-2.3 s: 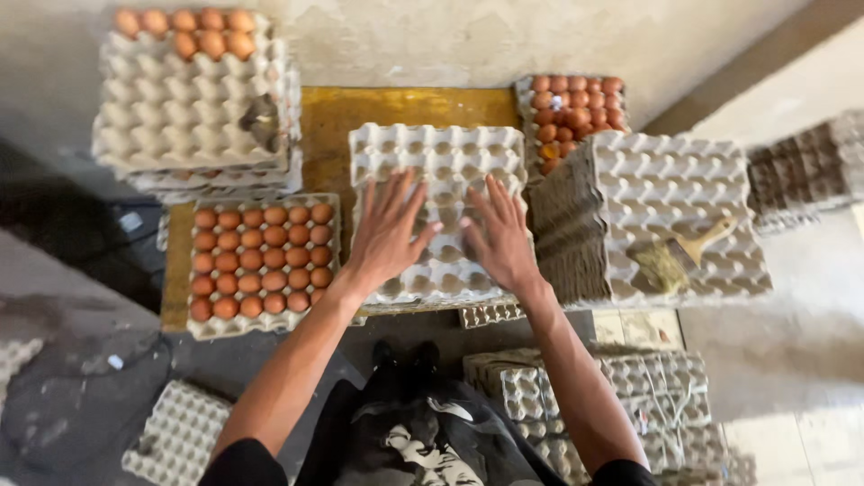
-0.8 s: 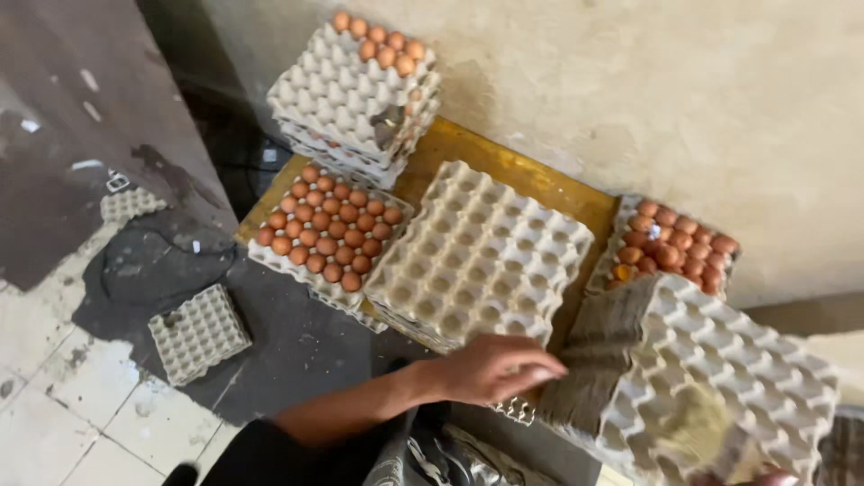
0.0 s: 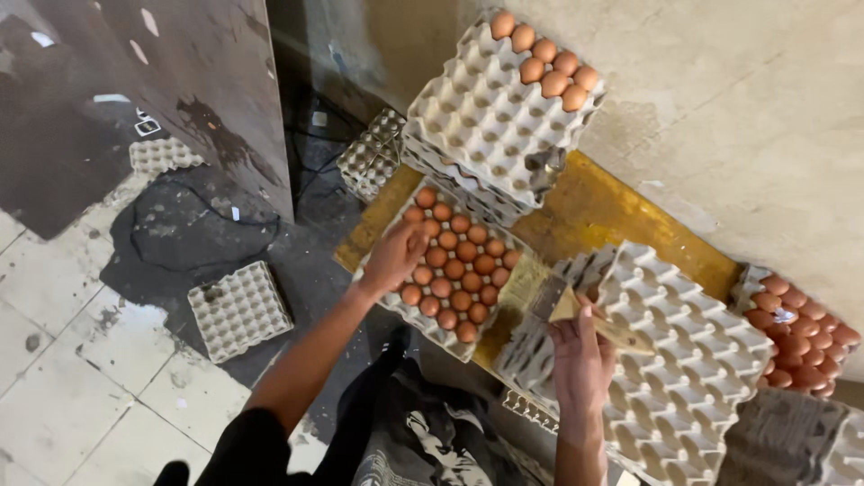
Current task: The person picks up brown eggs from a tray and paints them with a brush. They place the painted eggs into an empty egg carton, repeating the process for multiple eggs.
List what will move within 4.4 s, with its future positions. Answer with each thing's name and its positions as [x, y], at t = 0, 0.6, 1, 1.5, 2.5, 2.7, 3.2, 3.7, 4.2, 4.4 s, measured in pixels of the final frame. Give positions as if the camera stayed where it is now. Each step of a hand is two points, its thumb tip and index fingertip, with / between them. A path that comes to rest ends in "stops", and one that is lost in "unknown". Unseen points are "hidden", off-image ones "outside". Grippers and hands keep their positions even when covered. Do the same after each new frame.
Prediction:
wooden-handled paintbrush: [567, 305] [510, 239] [542, 285] [663, 365] outside outside outside outside outside outside
brown egg: [427, 197] [426, 198] [427, 191] [584, 299] [729, 416] [710, 410] [717, 409] [714, 411] [711, 415] hidden
left hand: [426, 240]/[428, 229] [431, 204]/[431, 191] [422, 187]/[427, 173] [593, 290]/[618, 302] [720, 391]/[744, 411] [710, 381]/[728, 390] [706, 393]/[715, 410] [722, 397]/[745, 418] [709, 385]/[724, 397] [701, 396]/[716, 389]
right hand: [587, 309]/[576, 296] [524, 248]/[523, 241] [557, 296]/[559, 286] [638, 357]/[671, 347] [759, 466]/[781, 453] [831, 478]/[843, 470] [756, 475]/[787, 467] [737, 462]/[761, 452] [805, 456]/[829, 452] [754, 458]/[788, 454]

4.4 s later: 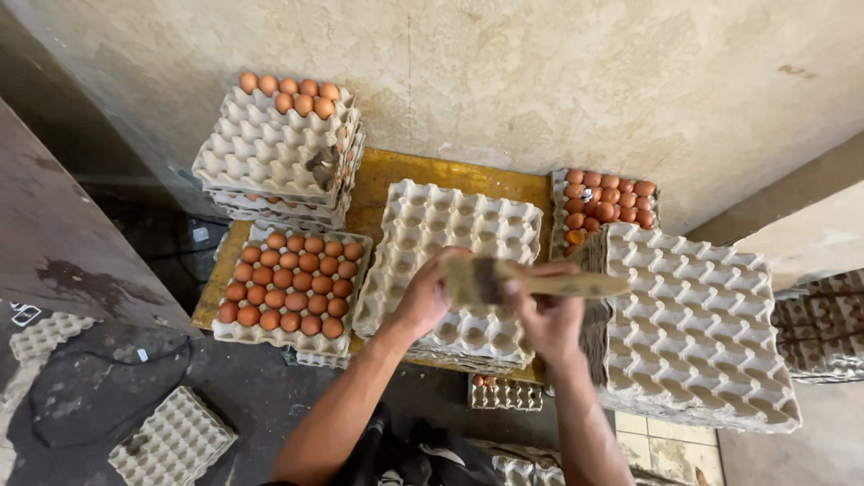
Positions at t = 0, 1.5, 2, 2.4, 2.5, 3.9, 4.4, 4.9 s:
wooden-handled paintbrush: [521, 282] [499, 258] [496, 257] [624, 316] [624, 336] [657, 363] [610, 330] [530, 298]
brown egg: hidden hidden hidden [449, 209] [481, 201] [514, 214] stops
left hand: [451, 262]/[468, 254] [426, 218]/[436, 224] [430, 222]/[448, 239] [450, 214]/[463, 201] [485, 217]/[488, 188] [514, 216]/[505, 175] [448, 281]/[430, 239] [445, 280]/[426, 236]
right hand: [506, 286]/[530, 271] [483, 255]/[509, 249] [485, 255]/[508, 250] [630, 307]/[646, 315] [639, 332]/[646, 341] [669, 361]/[667, 354] [618, 327]/[619, 321] [538, 295]/[542, 294]

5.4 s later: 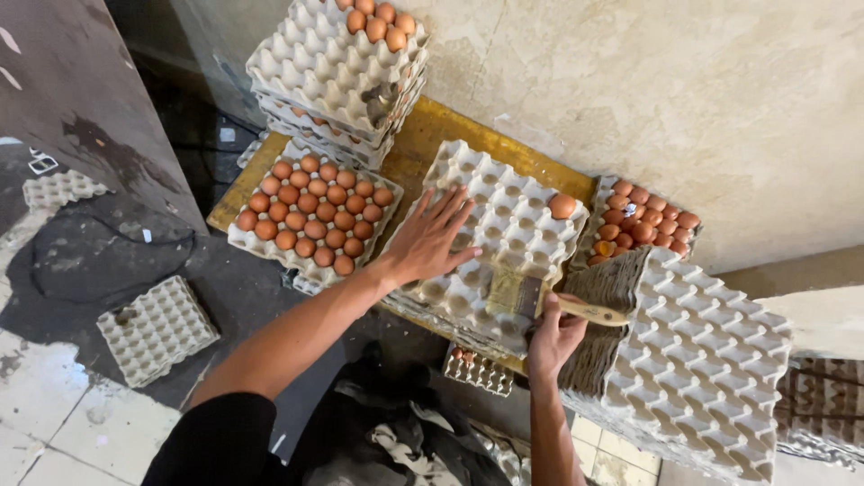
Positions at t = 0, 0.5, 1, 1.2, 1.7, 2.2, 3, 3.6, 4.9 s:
wooden-handled paintbrush: [548, 300] [520, 271] [408, 180] [394, 173] [428, 189] [528, 217] [672, 290] [660, 281] [588, 211]
brown egg: [311, 163] [311, 163] [307, 166] [312, 168] [306, 144] [462, 175] [559, 247] [563, 250] [507, 195]
left hand: [480, 254]/[472, 204] [307, 223]/[316, 224] [315, 180]/[302, 161] [318, 180]/[307, 165] [293, 129]/[320, 131] [458, 161]/[479, 181] [557, 227]/[573, 229] [568, 231]/[579, 231] [515, 159]/[519, 186]
right hand: [552, 293]/[560, 295] [531, 265]/[526, 256] [414, 178]/[417, 170] [399, 171]/[402, 164] [433, 190]/[441, 179] [513, 220]/[543, 208] [635, 285]/[676, 283] [628, 280]/[661, 271] [568, 213]/[591, 206]

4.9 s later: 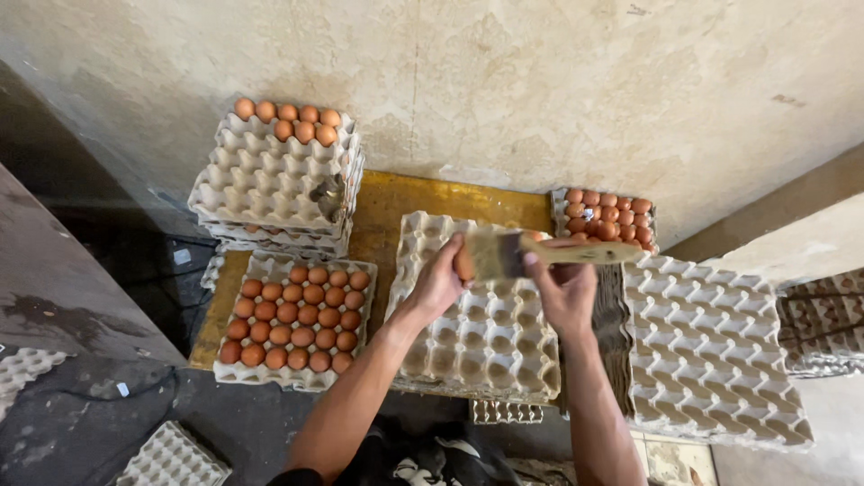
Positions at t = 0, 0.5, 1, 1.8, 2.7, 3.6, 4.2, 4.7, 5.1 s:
wooden-handled paintbrush: [543, 254] [540, 284] [565, 273] [561, 286] [524, 296] [529, 300] [672, 359] [666, 375] [642, 355]
brown egg: [466, 261] [458, 274] [465, 275] [463, 282] [470, 269] [479, 274] [506, 235] stops
left hand: [461, 227]/[473, 248] [455, 253]/[468, 254] [455, 258]/[473, 249] [452, 259]/[476, 265] [453, 253]/[479, 270] [466, 253]/[496, 270] [510, 250]/[518, 226] [504, 252]/[509, 238] [515, 246]/[509, 191]
right hand: [525, 261]/[543, 248] [519, 286]/[541, 273] [544, 276]/[572, 261] [543, 286]/[558, 275] [499, 299]/[520, 279] [506, 303]/[529, 283] [679, 349]/[692, 353] [670, 373]/[673, 374] [648, 355]/[649, 351]

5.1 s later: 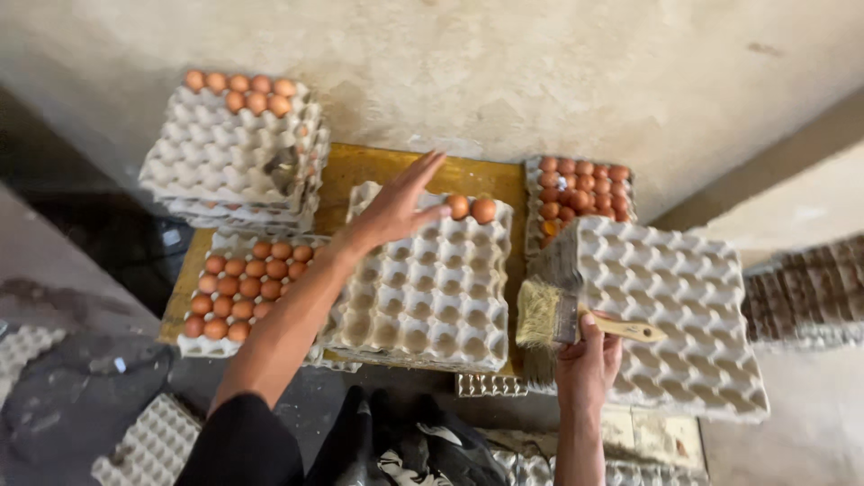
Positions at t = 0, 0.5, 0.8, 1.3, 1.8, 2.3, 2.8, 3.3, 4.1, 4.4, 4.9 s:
wooden-handled paintbrush: [585, 320] [392, 250] [317, 228] [327, 227] [358, 233] [461, 288] [530, 293] [556, 252] [519, 238] [492, 248] [517, 237]
brown egg: [262, 250] [262, 250] [262, 250] [257, 251] [272, 230] [401, 256] [474, 266] [461, 256] [421, 245] [417, 248] [413, 250]
left hand: [450, 209]/[446, 153] [223, 298]/[216, 288] [258, 265]/[248, 250] [261, 259]/[259, 258] [248, 206]/[299, 216] [396, 245]/[418, 256] [467, 253]/[492, 255] [448, 232]/[471, 240] [411, 221]/[439, 229] [408, 221]/[431, 238] [402, 223]/[433, 229]
right hand: [589, 319]/[591, 316] [394, 240]/[397, 232] [312, 219]/[321, 213] [325, 223]/[332, 216] [346, 233]/[368, 213] [441, 292]/[468, 270] [507, 297]/[531, 278] [533, 256]/[558, 241] [499, 242]/[524, 226] [475, 255]/[498, 239] [499, 240]/[523, 227]

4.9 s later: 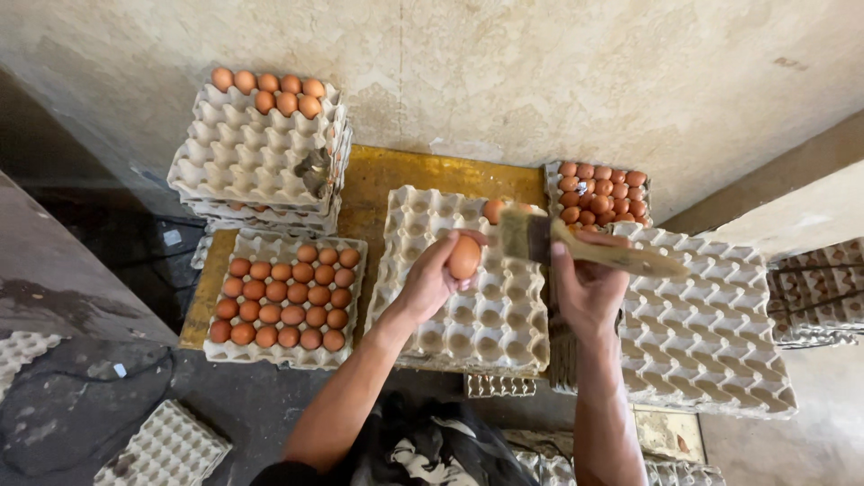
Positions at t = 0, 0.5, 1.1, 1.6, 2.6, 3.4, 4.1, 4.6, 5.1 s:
wooden-handled paintbrush: [570, 244] [531, 264] [559, 241] [531, 260] [577, 236] [614, 309] [599, 307] [520, 284] [516, 289]
brown egg: [463, 257] [465, 242] [453, 249] [452, 246] [460, 248] [469, 208] stops
left hand: [454, 229]/[483, 236] [454, 229]/[478, 238] [444, 227]/[470, 234] [444, 224]/[467, 228] [449, 229]/[469, 230] [468, 221]/[477, 206] [465, 218]/[475, 193] [454, 300]/[446, 253] [456, 298]/[449, 255]
right hand: [552, 248]/[575, 234] [511, 267]/[532, 250] [541, 243]/[565, 231] [514, 265]/[539, 249] [556, 228]/[566, 231] [618, 307]/[628, 308] [603, 302]/[611, 302] [522, 281]/[535, 276] [512, 283]/[527, 278]

